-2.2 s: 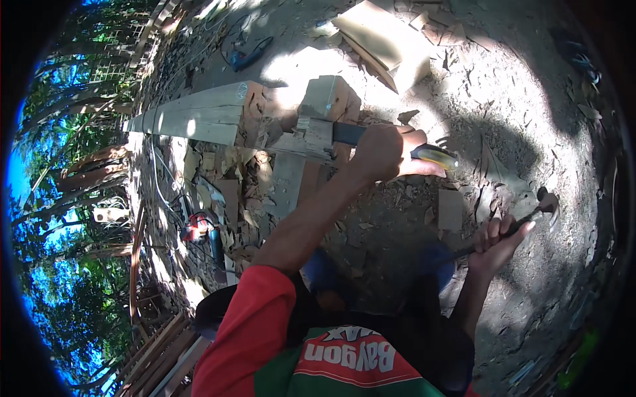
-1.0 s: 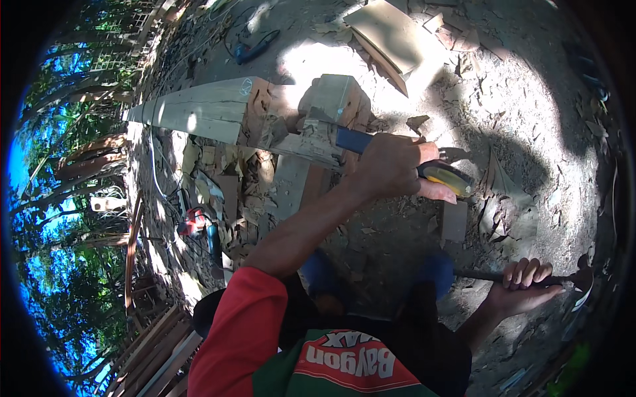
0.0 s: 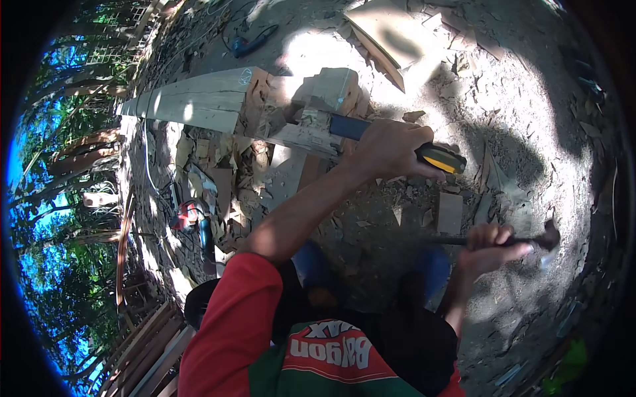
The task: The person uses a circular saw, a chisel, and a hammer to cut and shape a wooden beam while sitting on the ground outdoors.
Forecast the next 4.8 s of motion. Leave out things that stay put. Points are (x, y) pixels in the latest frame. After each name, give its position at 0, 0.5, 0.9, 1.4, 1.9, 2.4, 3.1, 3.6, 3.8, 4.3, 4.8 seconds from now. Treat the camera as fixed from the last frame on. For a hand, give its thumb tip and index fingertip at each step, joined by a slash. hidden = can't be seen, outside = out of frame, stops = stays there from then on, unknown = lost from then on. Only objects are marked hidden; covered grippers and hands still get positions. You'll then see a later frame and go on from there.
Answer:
chisel with yellow and black handle: (397, 144) (390, 145) (406, 189) (400, 161) (399, 166) (399, 169) (399, 169) (393, 171) (399, 168) (394, 166) (394, 185)
claw hammer with dark handle: (497, 241) (476, 220) (493, 236) (486, 241) (488, 243) (487, 245) (451, 226) (450, 228) (492, 255) (470, 237) (489, 240)
left hand: (437, 181)/(415, 148) (425, 176)/(405, 145) (443, 238)/(441, 198) (453, 199)/(434, 160) (448, 205)/(432, 163) (448, 209)/(431, 169) (441, 209)/(429, 173) (436, 202)/(421, 168) (442, 207)/(427, 169) (434, 199)/(420, 166) (435, 225)/(425, 190)
right hand: (521, 233)/(491, 235) (485, 208)/(460, 225) (523, 221)/(495, 233) (513, 230)/(487, 240) (517, 229)/(490, 239) (515, 230)/(488, 240) (475, 220)/(449, 240) (463, 217)/(441, 241) (525, 247)/(499, 253) (487, 216)/(461, 235) (511, 224)/(488, 241)

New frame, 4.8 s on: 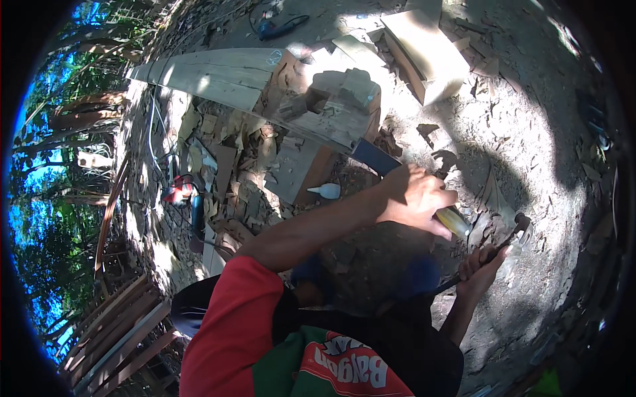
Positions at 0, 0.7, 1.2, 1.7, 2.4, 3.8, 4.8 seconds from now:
chisel with yellow and black handle: (411, 190) (402, 175) (411, 167) (371, 152) hidden (367, 242) (367, 242)
claw hammer with dark handle: (486, 259) (485, 269) (482, 259) (438, 212) (490, 221) stops
small wooden block: (453, 228) (453, 228) (453, 228) (453, 228) (444, 228) (342, 163) (352, 127)
left hand: (441, 236)/(437, 201) (439, 216)/(427, 183) (443, 210)/(431, 177) (410, 191)/(392, 159) (405, 227)/(392, 188) (338, 187)/(316, 154) (352, 133)/(317, 122)
right hand: (508, 248)/(485, 260) (514, 263)/(486, 267) (509, 260)/(479, 262) (445, 207)/(427, 229) (442, 244)/(455, 209) (359, 191)/(363, 157) (343, 171)/(360, 140)

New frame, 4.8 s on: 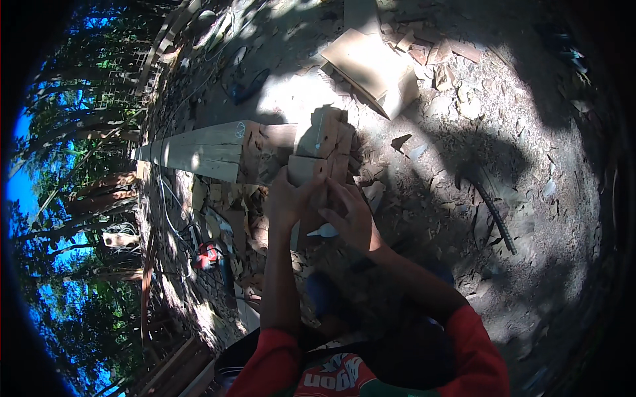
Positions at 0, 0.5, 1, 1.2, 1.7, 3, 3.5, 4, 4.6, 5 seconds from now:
small wooden block: (308, 179) (307, 178) (306, 179) (307, 180) (308, 178) (242, 229) (252, 217) (289, 203) (310, 180) (309, 173)
left hand: (322, 178)/(294, 174) (320, 174)/(301, 175) (318, 177)/(300, 175) (324, 177)/(303, 175) (322, 172)/(300, 170) (246, 195)/(234, 199) (262, 190)/(241, 186) (297, 184)/(269, 172) (324, 178)/(305, 170) (336, 167)/(294, 148)
right hand: (324, 213)/(331, 180) (323, 214)/(328, 180) (326, 214)/(328, 184) (327, 217)/(329, 185) (361, 222)/(363, 188) unknown

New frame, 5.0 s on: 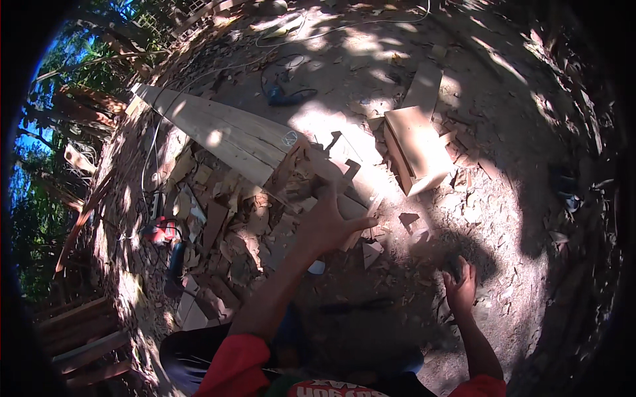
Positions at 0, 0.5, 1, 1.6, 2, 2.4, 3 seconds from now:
left hand: (371, 221)/(333, 184) (188, 334)/(179, 304) (226, 334)/(215, 312) (233, 330)/(206, 298) (269, 321)/(263, 288) (327, 352)/(349, 331) (214, 364)/(239, 359)
right hand: (448, 276)/(461, 259) (310, 316)/(315, 309) (324, 303)/(329, 290) (348, 332)/(354, 317) (354, 373)/(374, 357) outside (327, 391)/(334, 390)

